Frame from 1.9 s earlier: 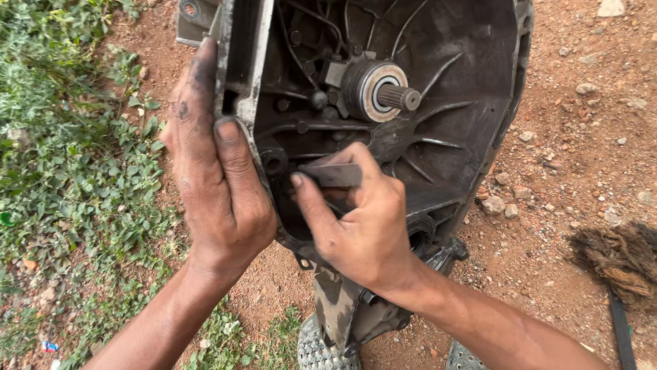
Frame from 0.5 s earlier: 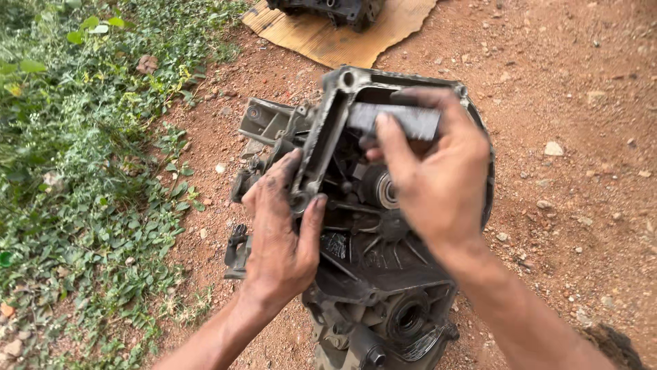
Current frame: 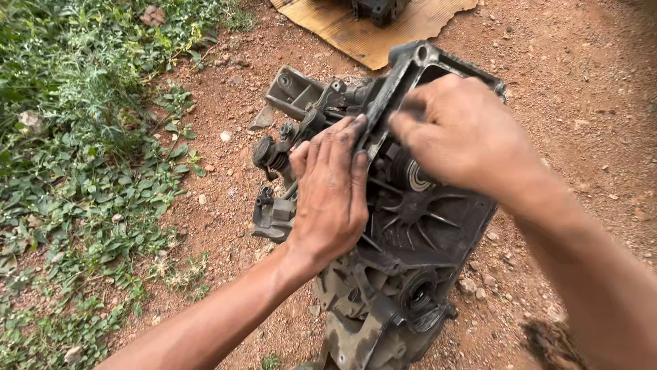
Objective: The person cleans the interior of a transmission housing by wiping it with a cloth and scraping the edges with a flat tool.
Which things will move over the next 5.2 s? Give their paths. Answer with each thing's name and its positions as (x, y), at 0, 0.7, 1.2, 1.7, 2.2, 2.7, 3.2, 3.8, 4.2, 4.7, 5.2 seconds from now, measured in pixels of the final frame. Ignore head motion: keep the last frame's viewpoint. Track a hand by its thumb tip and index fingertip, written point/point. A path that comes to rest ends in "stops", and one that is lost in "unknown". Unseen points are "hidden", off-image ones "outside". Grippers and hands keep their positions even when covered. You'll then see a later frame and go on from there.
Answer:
grey metal transmission housing: (385, 200) (364, 204) (376, 195) (377, 187) (376, 187) (371, 192) (371, 187) (378, 177) (380, 170) stops
flat metal scraper: (432, 109) (396, 128) (425, 108) (452, 89) (476, 73) (468, 67) (457, 50) (492, 62) (505, 63) (501, 63) (493, 62)
left hand: (358, 154)/(357, 117) (351, 155)/(344, 117) (356, 160)/(335, 113) (355, 156)/(334, 109) stops
right hand: (394, 99)/(400, 107) (412, 105)/(421, 117) (461, 67)/(464, 65) (480, 64)/(488, 69) (483, 74)/(507, 80) (491, 58)/(508, 69) (465, 53)/(482, 50) (480, 73)/(476, 48) (473, 76)/(472, 50) (472, 79)/(471, 59) (465, 80)/(466, 58)

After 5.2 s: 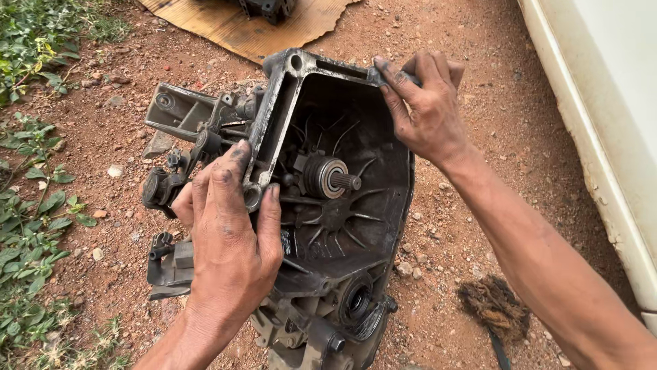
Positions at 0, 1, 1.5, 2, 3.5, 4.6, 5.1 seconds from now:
grey metal transmission housing: (311, 209) (307, 227) (307, 232) (291, 251) (261, 255) (306, 210) (304, 205)
flat metal scraper: (409, 76) (380, 76) (381, 130) (343, 106) (330, 144) (414, 133) (436, 146)
left hand: (276, 196)/(245, 147) (279, 200)/(249, 154) (287, 202)/(247, 154) (282, 213)/(251, 158) (287, 221)/(257, 158) (254, 213)/(226, 148) (247, 206)/(220, 146)
right hand: (385, 95)/(383, 73) (334, 94)/(330, 68) (375, 139)/(378, 111) (329, 116)/(333, 93) (315, 148)/(321, 136) (421, 132)/(437, 140) (421, 157)/(416, 139)

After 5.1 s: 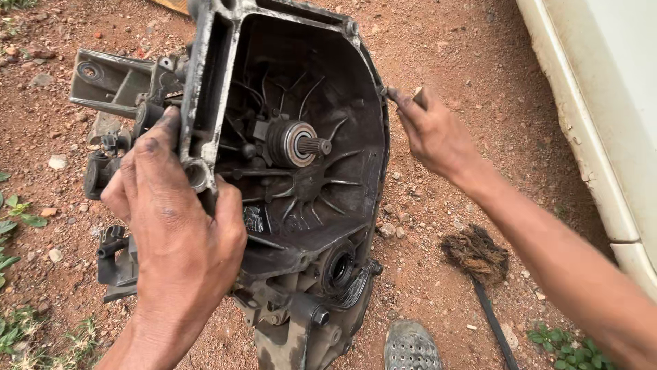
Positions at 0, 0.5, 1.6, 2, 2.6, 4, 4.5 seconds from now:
grey metal transmission housing: (282, 177) (291, 172) (296, 174) (296, 180) (280, 191) (267, 223) (256, 222)
flat metal scraper: (413, 98) hidden hidden hidden hidden (397, 173) (383, 182)
left hand: (215, 188)/(167, 118) (213, 182)/(171, 121) (210, 189)/(162, 130) (212, 184)/(156, 137) (232, 186)/(197, 121) (254, 189)/(215, 133) (250, 184)/(225, 137)
right hand: (399, 112)/(391, 93) (390, 116)/(388, 96) (390, 115)/(388, 101) (388, 111)/(386, 93) (373, 98)/(394, 102) (397, 180)/(399, 177) (377, 187)/(385, 193)

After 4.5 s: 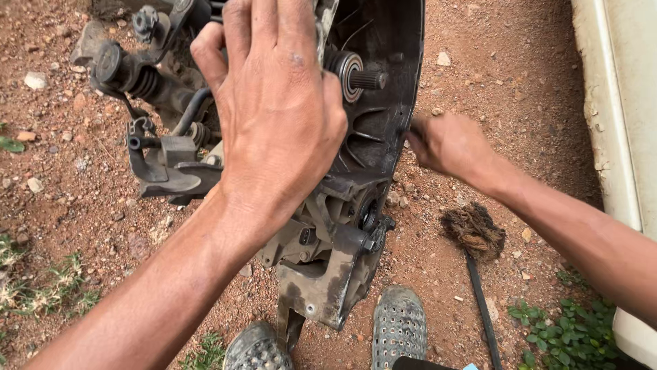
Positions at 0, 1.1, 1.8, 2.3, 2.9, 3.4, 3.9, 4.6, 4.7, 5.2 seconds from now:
grey metal transmission housing: (313, 123) (326, 117) (321, 124) (323, 123) (317, 125) (317, 123) (316, 129) (337, 122) (340, 119) (333, 119)
flat metal scraper: (417, 126) (418, 126) (416, 122) hidden hidden hidden hidden hidden hidden (404, 139)
left hand: (306, 79)/outside (328, 83)/outside (323, 89)/(317, 1) (315, 88)/(311, 26) (318, 88)/(313, 26) (327, 86)/(316, 24) (323, 83)/(317, 14) (330, 87)/(327, 35) (331, 85)/(328, 38) (324, 78)/(325, 32)
right hand: (411, 131)/(415, 139) (404, 145)/(412, 150) (416, 127)/(421, 115) (410, 130)/(417, 127) (416, 113)/(417, 106) (409, 122)/(411, 116) (410, 124)/(414, 124) (424, 140)/(417, 145) (422, 142)/(415, 147) (414, 147)/(412, 149)

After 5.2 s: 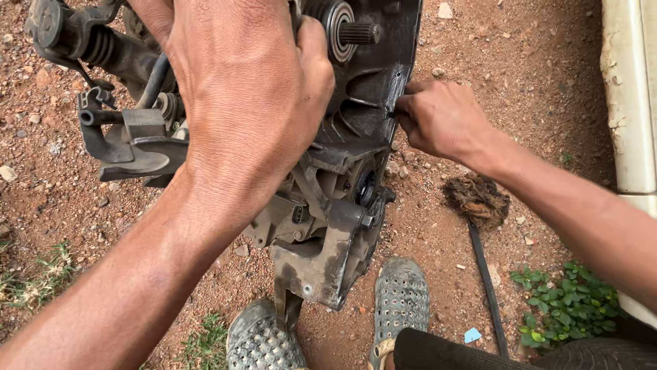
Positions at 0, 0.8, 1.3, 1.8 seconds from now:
grey metal transmission housing: (303, 87) (318, 94) (315, 105) (312, 111)
flat metal scraper: (395, 113) (404, 129) (398, 134) (401, 176)
left hand: (290, 39)/outside (168, 86)/outside (169, 93)/(163, 1) (189, 107)/(181, 64)
right hand: (406, 121)/(404, 124) (411, 139)/(414, 151) (405, 148)/(410, 158) (415, 183)/(418, 192)

